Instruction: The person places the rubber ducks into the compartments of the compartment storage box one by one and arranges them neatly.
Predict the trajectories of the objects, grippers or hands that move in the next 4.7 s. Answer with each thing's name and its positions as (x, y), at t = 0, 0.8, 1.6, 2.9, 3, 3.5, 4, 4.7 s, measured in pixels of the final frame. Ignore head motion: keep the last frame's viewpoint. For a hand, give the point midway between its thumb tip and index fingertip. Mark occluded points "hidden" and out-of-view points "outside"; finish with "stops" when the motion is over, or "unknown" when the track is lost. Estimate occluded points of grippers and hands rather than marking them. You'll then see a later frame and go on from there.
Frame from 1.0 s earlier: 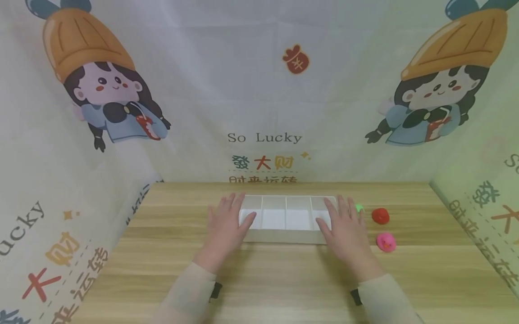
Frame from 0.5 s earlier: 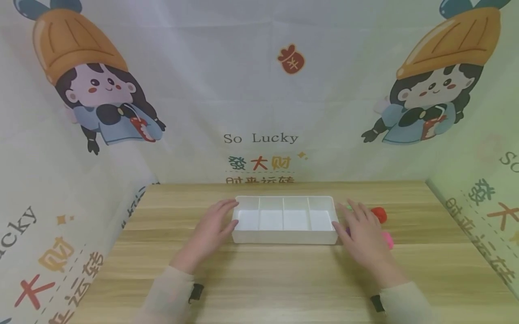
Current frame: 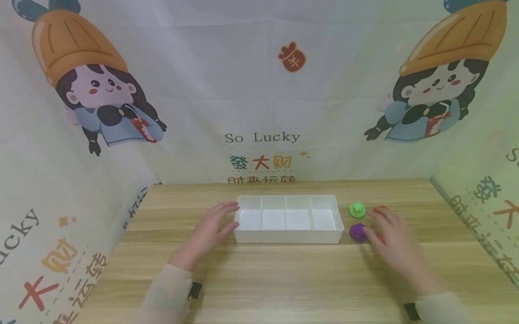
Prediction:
pink rubber duck: (389, 240) (389, 240) (387, 239) (382, 230) (380, 229) (367, 220) (355, 215) (333, 211)
right hand: (351, 215) (366, 225) (368, 233) (364, 222) (362, 221) (351, 213) (340, 211) (323, 208)

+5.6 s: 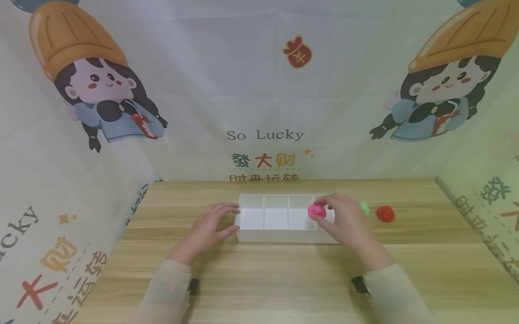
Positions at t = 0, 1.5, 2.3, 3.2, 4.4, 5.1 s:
pink rubber duck: (316, 212) (283, 211) (269, 212) (254, 208) (251, 214) (252, 216)
right hand: (305, 208) (273, 207) (259, 209) (245, 205) (242, 210) (242, 212)

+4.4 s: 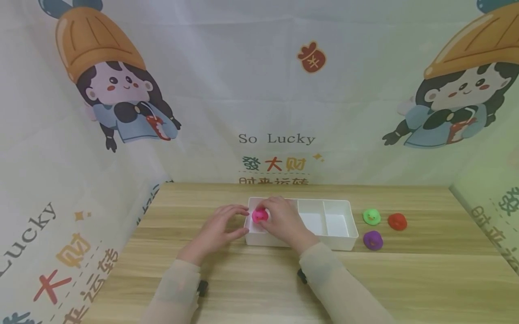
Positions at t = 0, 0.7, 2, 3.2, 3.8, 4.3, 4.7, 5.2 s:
right hand: (251, 212) (252, 214) (256, 211) (281, 210) (292, 209) (304, 210) (312, 211) (325, 212)

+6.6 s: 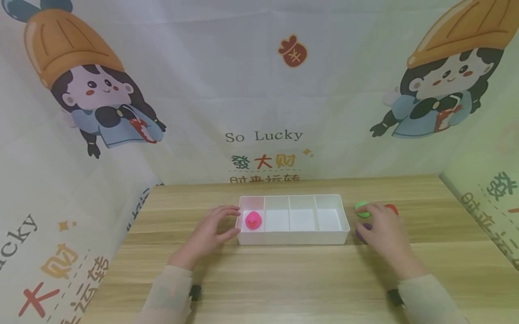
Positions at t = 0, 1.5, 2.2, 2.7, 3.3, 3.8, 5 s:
purple rubber duck: (363, 232) (364, 230) (360, 218) (358, 209) (346, 206) (332, 206) (305, 209)
right hand: (344, 214) (347, 224) (345, 213) (344, 205) (333, 202) (320, 204) (293, 207)

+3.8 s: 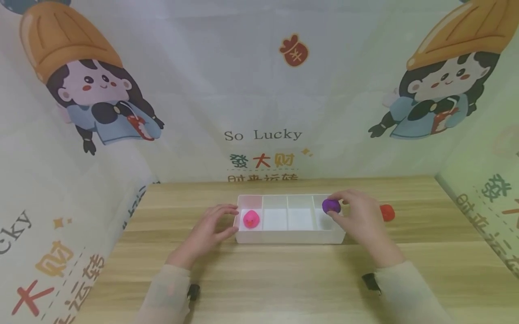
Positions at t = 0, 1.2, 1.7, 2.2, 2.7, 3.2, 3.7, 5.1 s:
purple rubber duck: (331, 206) (304, 209) (293, 209) (285, 210) (278, 212) (275, 215) (275, 217) (274, 220)
right hand: (318, 203) (291, 207) (281, 206) (274, 207) (268, 209) (264, 212) stops

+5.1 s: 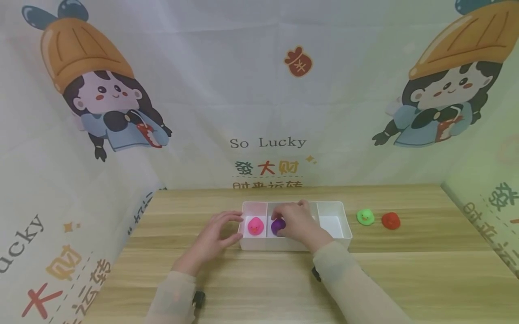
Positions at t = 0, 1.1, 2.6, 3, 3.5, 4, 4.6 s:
right hand: (268, 222) (284, 215) (322, 216) (330, 215) (342, 212) (354, 214) (369, 213)

